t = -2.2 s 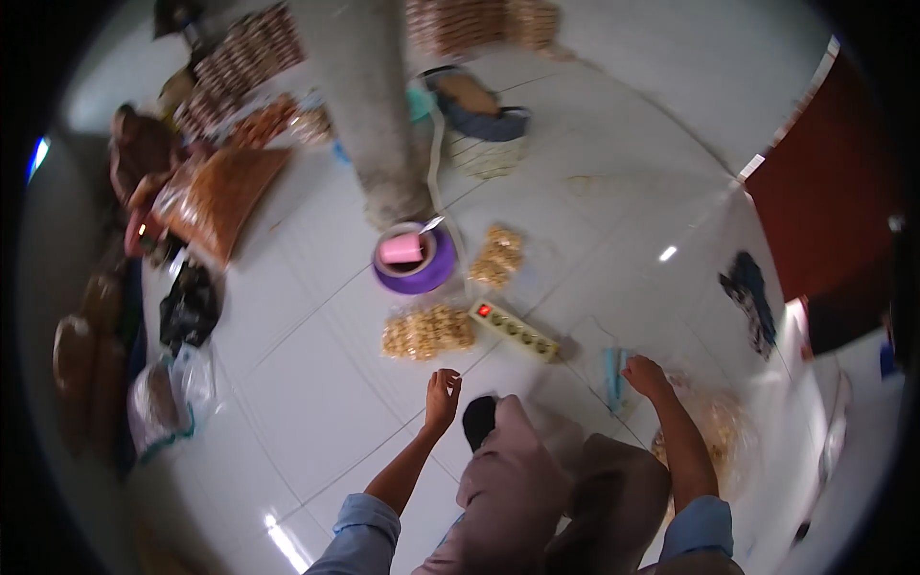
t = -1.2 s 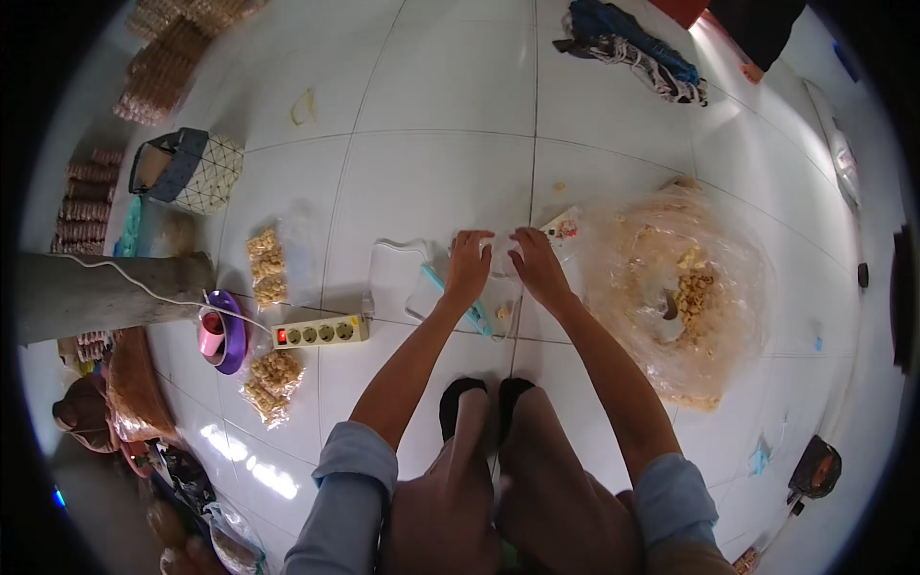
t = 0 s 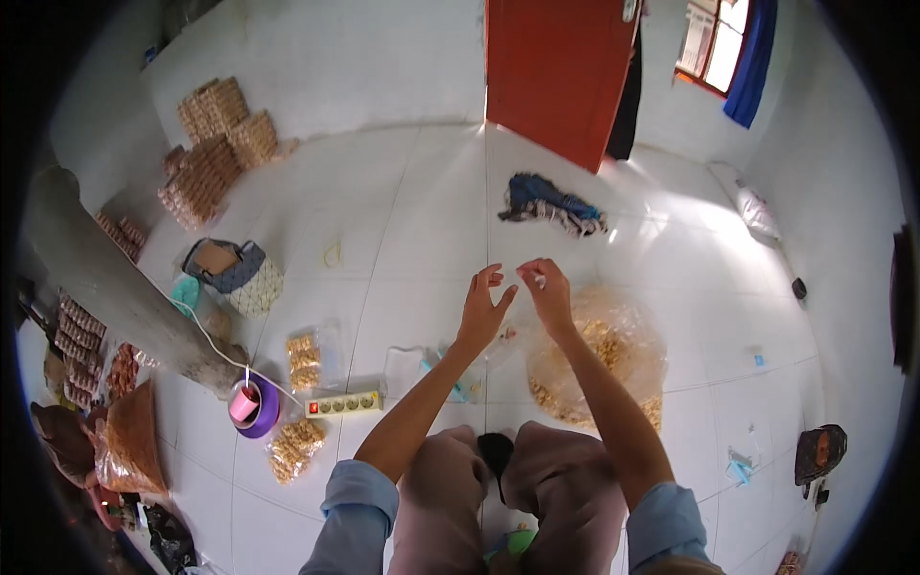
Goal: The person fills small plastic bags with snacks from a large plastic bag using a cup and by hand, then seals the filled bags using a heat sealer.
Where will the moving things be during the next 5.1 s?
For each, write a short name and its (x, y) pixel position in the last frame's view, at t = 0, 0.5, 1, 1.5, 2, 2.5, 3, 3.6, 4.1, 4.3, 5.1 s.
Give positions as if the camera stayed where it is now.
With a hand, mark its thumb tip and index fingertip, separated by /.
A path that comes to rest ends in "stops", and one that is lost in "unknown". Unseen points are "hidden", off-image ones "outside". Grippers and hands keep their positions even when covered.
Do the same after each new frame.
small clear plastic bag: (510, 290) (532, 320) (517, 324) (522, 327) (521, 331) (522, 323) (609, 330) (579, 323) (547, 361) (538, 376) (546, 367)
left hand: (513, 288)/(498, 266) (533, 294)/(523, 296) (514, 296)/(503, 294) (511, 315)/(503, 303) (506, 321)/(502, 311) (500, 311)/(489, 301) (612, 342)/(621, 308) (587, 330)/(583, 317) (558, 366)/(556, 354) (547, 379)/(547, 366) (556, 370)/(552, 358)
right hand: (525, 270)/(526, 267) (543, 290)/(548, 287) (528, 301)/(532, 288) (543, 292)/(546, 291) (555, 307)/(541, 295) (571, 303)/(560, 291) (623, 330)/(617, 316) (609, 367)/(613, 357) (610, 359)/(603, 344) (606, 371)/(598, 362) (581, 383)/(577, 364)

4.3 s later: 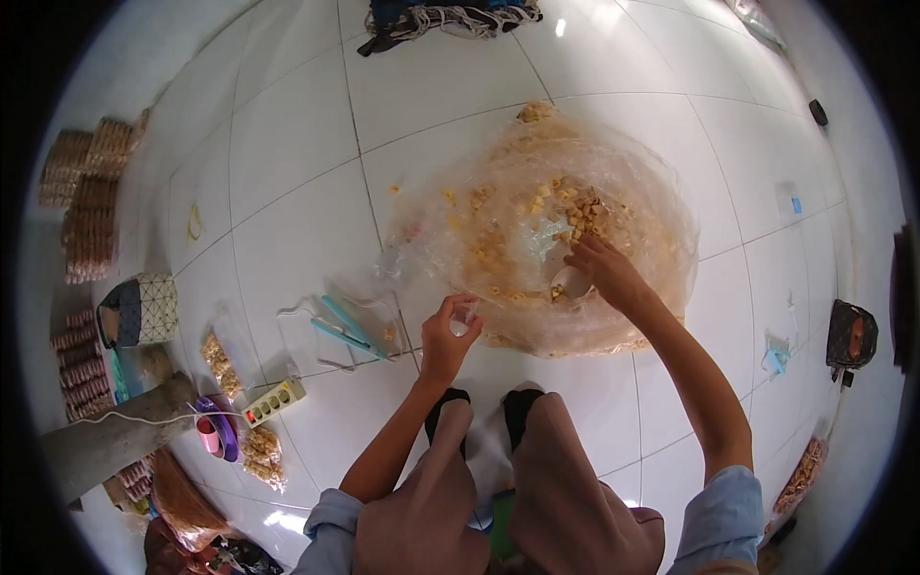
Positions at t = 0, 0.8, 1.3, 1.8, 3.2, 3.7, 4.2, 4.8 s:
small clear plastic bag: (461, 321) (470, 304) (458, 310) (451, 309) (528, 250) (515, 245) (483, 255) (474, 252)
small scoop cup: (574, 279) (538, 281) (561, 231) (523, 251) (582, 227) (577, 200) (603, 230) (539, 242)
left hand: (481, 320)/(473, 299) (490, 304)/(478, 285) (476, 308)/(468, 290) (470, 309)/(459, 292) (548, 270)/(531, 220) (542, 252)/(514, 223) (508, 250)/(488, 233) (500, 256)/(463, 218)
right hand: (588, 269)/(570, 256) (546, 304)/(533, 268) (590, 241)/(582, 214) (530, 270)/(517, 233) (630, 249)/(606, 201) (648, 220)/(626, 157) (606, 255)/(612, 227) (545, 267)/(534, 232)

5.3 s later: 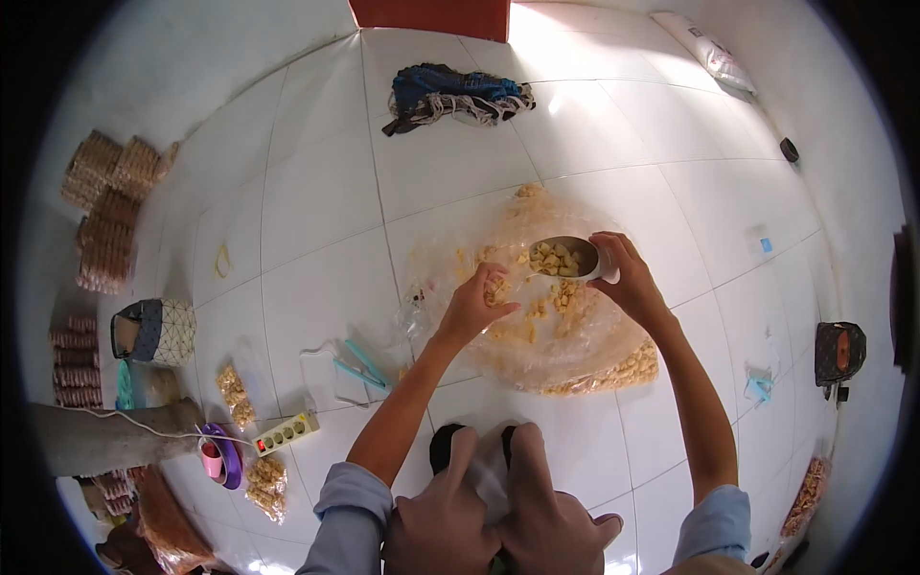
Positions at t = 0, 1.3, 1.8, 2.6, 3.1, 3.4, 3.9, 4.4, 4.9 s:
small clear plastic bag: (494, 289) (520, 277) (576, 252) (586, 277) (558, 281) (559, 276) (544, 288) (254, 458) (187, 445)
small scoop cup: (574, 259) (532, 306) stops
left hand: (518, 306)/(501, 271) (541, 297)/(510, 264) (611, 270)/(572, 220) (600, 316)/(583, 279) (572, 271)/(566, 237) (570, 264)/(563, 229) (518, 226)/(509, 215) (180, 428)/(184, 405) (153, 425)/(158, 422)
right hand: (592, 284)/(596, 239) (548, 295)/(565, 257) (590, 231)/(587, 222) (622, 228)/(625, 220) (609, 222)/(612, 195) (593, 228)/(593, 222) (577, 231)/(573, 230) (202, 398)/(224, 389) (158, 408)/(163, 400)

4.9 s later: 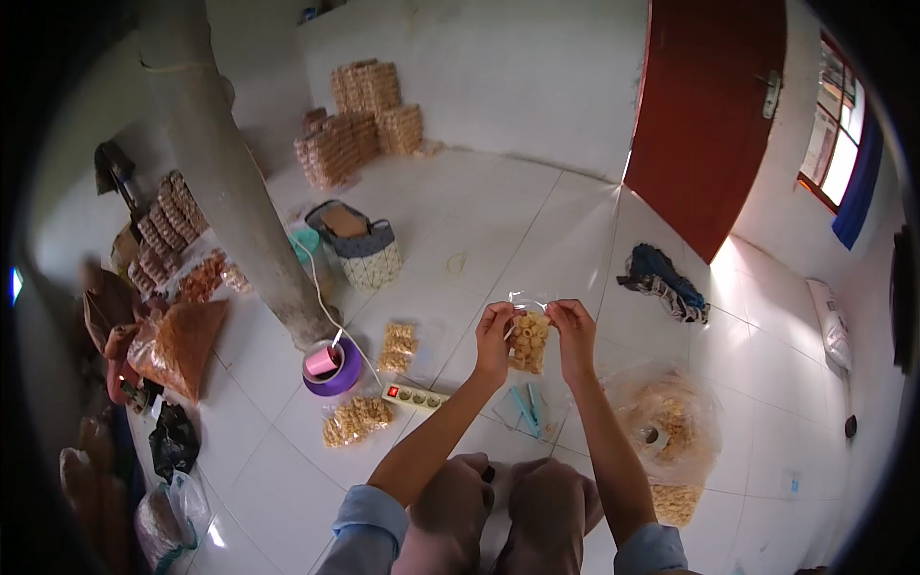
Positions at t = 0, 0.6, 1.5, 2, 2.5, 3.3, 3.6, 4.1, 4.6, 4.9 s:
small clear plastic bag: (528, 336) (497, 379) (502, 395) (491, 398) (489, 396) (494, 401) stops
left hand: (506, 306)/(510, 309) (498, 371)/(493, 362) (506, 401)/(502, 395) (495, 399)/(490, 394) (491, 397)/(489, 390) (499, 402)/(497, 399) stops
right hand: (552, 306)/(551, 306) (512, 363)/(513, 364) (506, 373)/(508, 374) (517, 412)/(540, 397) (537, 406)/(541, 398) (521, 405)/(524, 395) stops

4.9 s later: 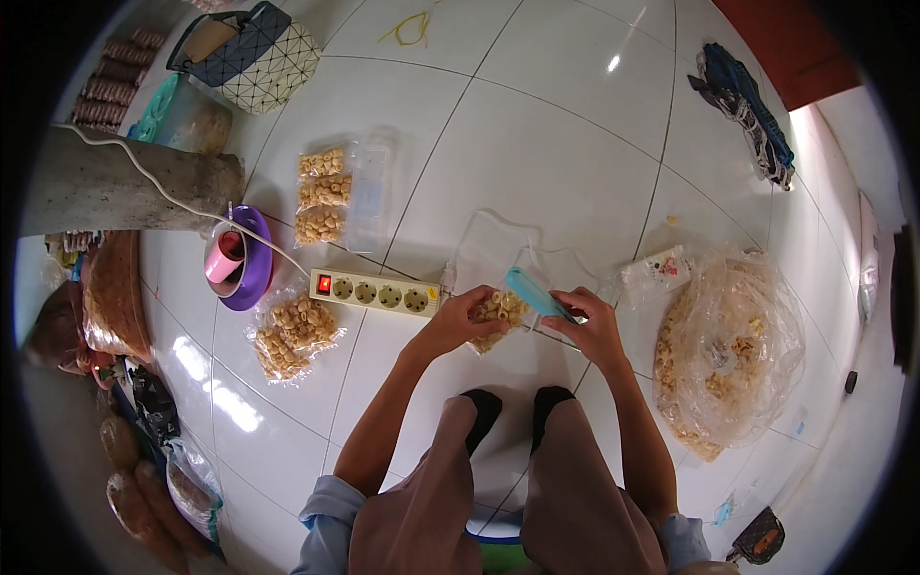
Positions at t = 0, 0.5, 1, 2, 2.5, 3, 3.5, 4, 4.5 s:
small clear plastic bag: (496, 313) (495, 313) (497, 308) (489, 272) (499, 281) (505, 283) (504, 287) (504, 285) (493, 278)
light blue heat sealer: (546, 305) (553, 301) (569, 291) (561, 294) (547, 301) (551, 302) (552, 303) (550, 301) (565, 282)
left hand: (509, 328)/(500, 299) (506, 325)/(496, 301) (504, 314)/(500, 285) (488, 281)/(480, 245) (500, 301)/(500, 258) (505, 304)/(505, 262) (505, 309)/(504, 267) (503, 308)/(502, 264) (497, 297)/(488, 254)
right hand: (545, 321)/(551, 294) (548, 323)/(556, 288) (557, 301)/(577, 277) (563, 297)/(560, 283) (546, 307)/(549, 288) (551, 303)/(549, 292) (549, 308)/(553, 293) (547, 309)/(552, 291) (551, 298)/(580, 277)

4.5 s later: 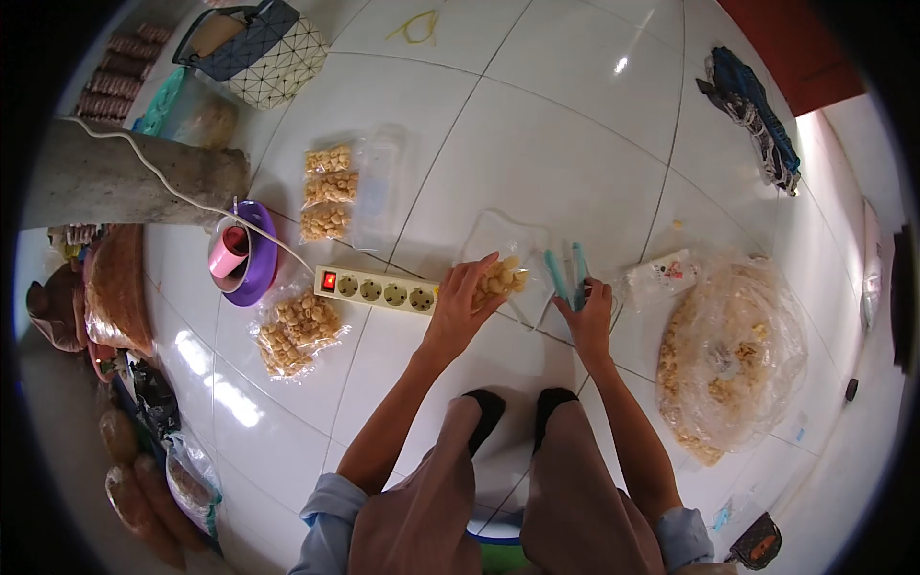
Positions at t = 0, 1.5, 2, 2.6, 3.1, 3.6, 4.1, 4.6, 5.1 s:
small clear plastic bag: (500, 279) (261, 340) (256, 365) hidden hidden hidden hidden hidden hidden
small clear plastic bag: hidden hidden hidden hidden hidden (638, 283) (627, 287) (625, 292) (796, 329)
left hand: (504, 298)/(496, 254) (279, 344)/(255, 330) (298, 379)/(267, 361) (619, 468)/(627, 436) (619, 377)/(618, 360) (622, 294)/(621, 286) (621, 286)/(618, 277) (616, 284)/(607, 286) (825, 338)/(813, 337)
right hand: (557, 300)/(586, 278) (300, 327)/(294, 313) (430, 313)/(432, 302) (733, 463)/(733, 455) (668, 414)/(664, 407) (651, 308)/(653, 290) (650, 316)/(652, 292) (648, 319)/(647, 293) (817, 324)/(792, 290)

